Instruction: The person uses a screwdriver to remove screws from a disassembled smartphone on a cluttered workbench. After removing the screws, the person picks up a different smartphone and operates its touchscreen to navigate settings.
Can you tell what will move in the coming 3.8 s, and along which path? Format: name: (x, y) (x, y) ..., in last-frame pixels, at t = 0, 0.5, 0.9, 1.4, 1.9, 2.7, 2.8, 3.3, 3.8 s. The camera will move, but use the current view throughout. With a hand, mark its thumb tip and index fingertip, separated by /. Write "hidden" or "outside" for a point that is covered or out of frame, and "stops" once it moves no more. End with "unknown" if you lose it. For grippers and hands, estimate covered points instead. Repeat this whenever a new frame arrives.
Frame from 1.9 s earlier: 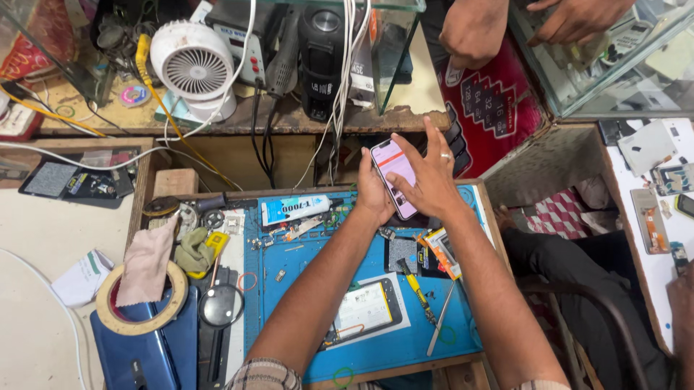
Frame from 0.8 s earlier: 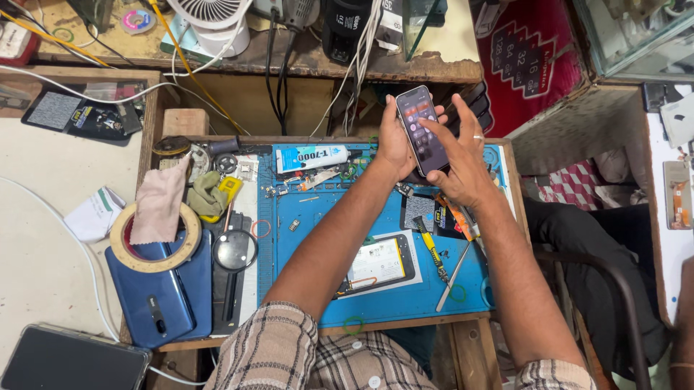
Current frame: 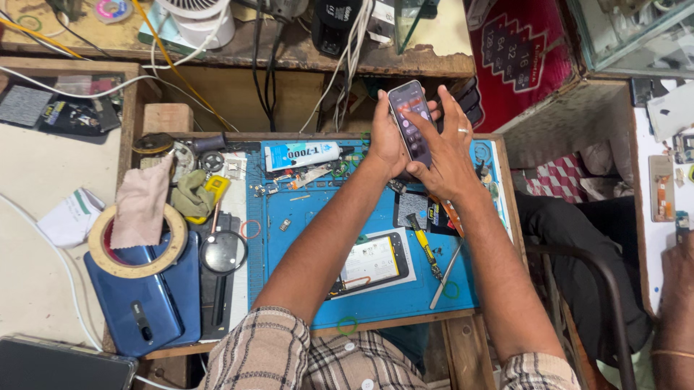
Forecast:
right hand: (410, 167)/(406, 111) (419, 164)/(412, 114) (408, 161)/(406, 115) (424, 160)/(423, 114) (444, 154)/(441, 136) (443, 173)/(445, 161) (419, 233)/(418, 220) (391, 254)/(385, 229) (405, 171)/(421, 115)

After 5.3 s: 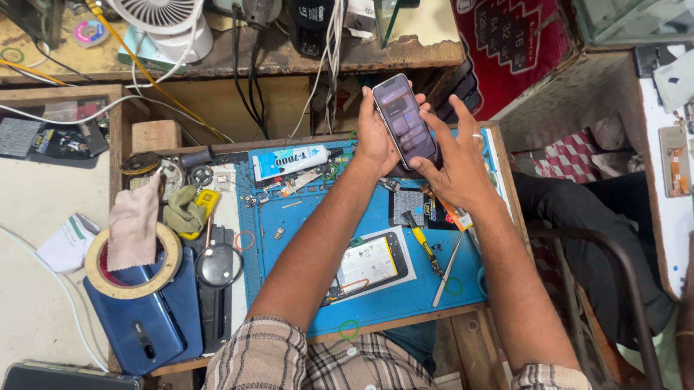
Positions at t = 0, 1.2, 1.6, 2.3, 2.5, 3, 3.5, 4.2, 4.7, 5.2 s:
right hand: (408, 163)/(423, 113) (472, 166)/(457, 149) (458, 167)/(442, 156) (393, 157)/(405, 105) (396, 162)/(407, 108) (411, 192)/(414, 137) (394, 164)/(401, 108) (447, 164)/(446, 145) stops

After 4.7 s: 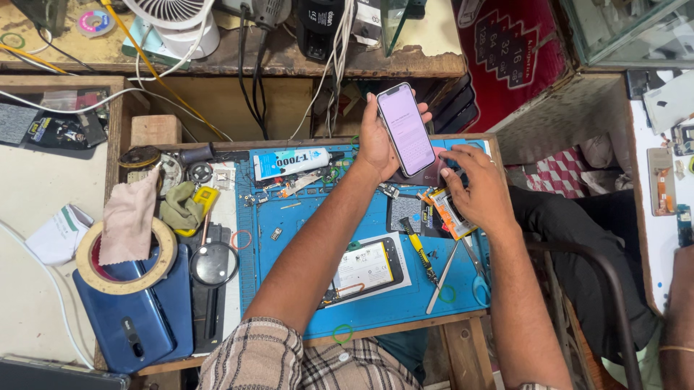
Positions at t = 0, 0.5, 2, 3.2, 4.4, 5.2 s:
right hand: (445, 171)/(444, 153) (446, 171)/(444, 154) (421, 164)/(411, 151) (422, 157)/(412, 145) (427, 156)/(417, 141) (430, 152)/(423, 138)

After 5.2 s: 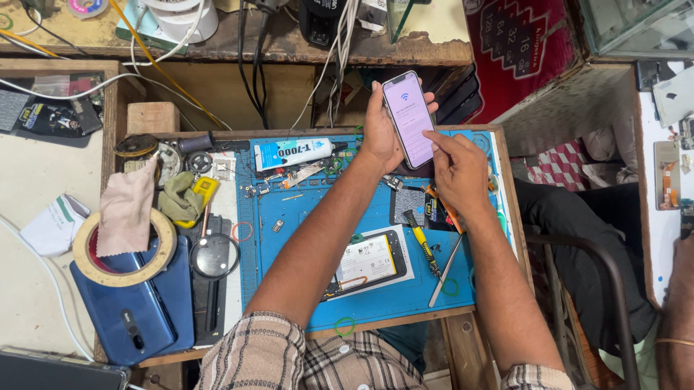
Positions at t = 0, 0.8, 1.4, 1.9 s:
right hand: (434, 144)/(427, 129) (441, 140)/(434, 125) (451, 153)/(443, 138) (449, 152)/(442, 138)

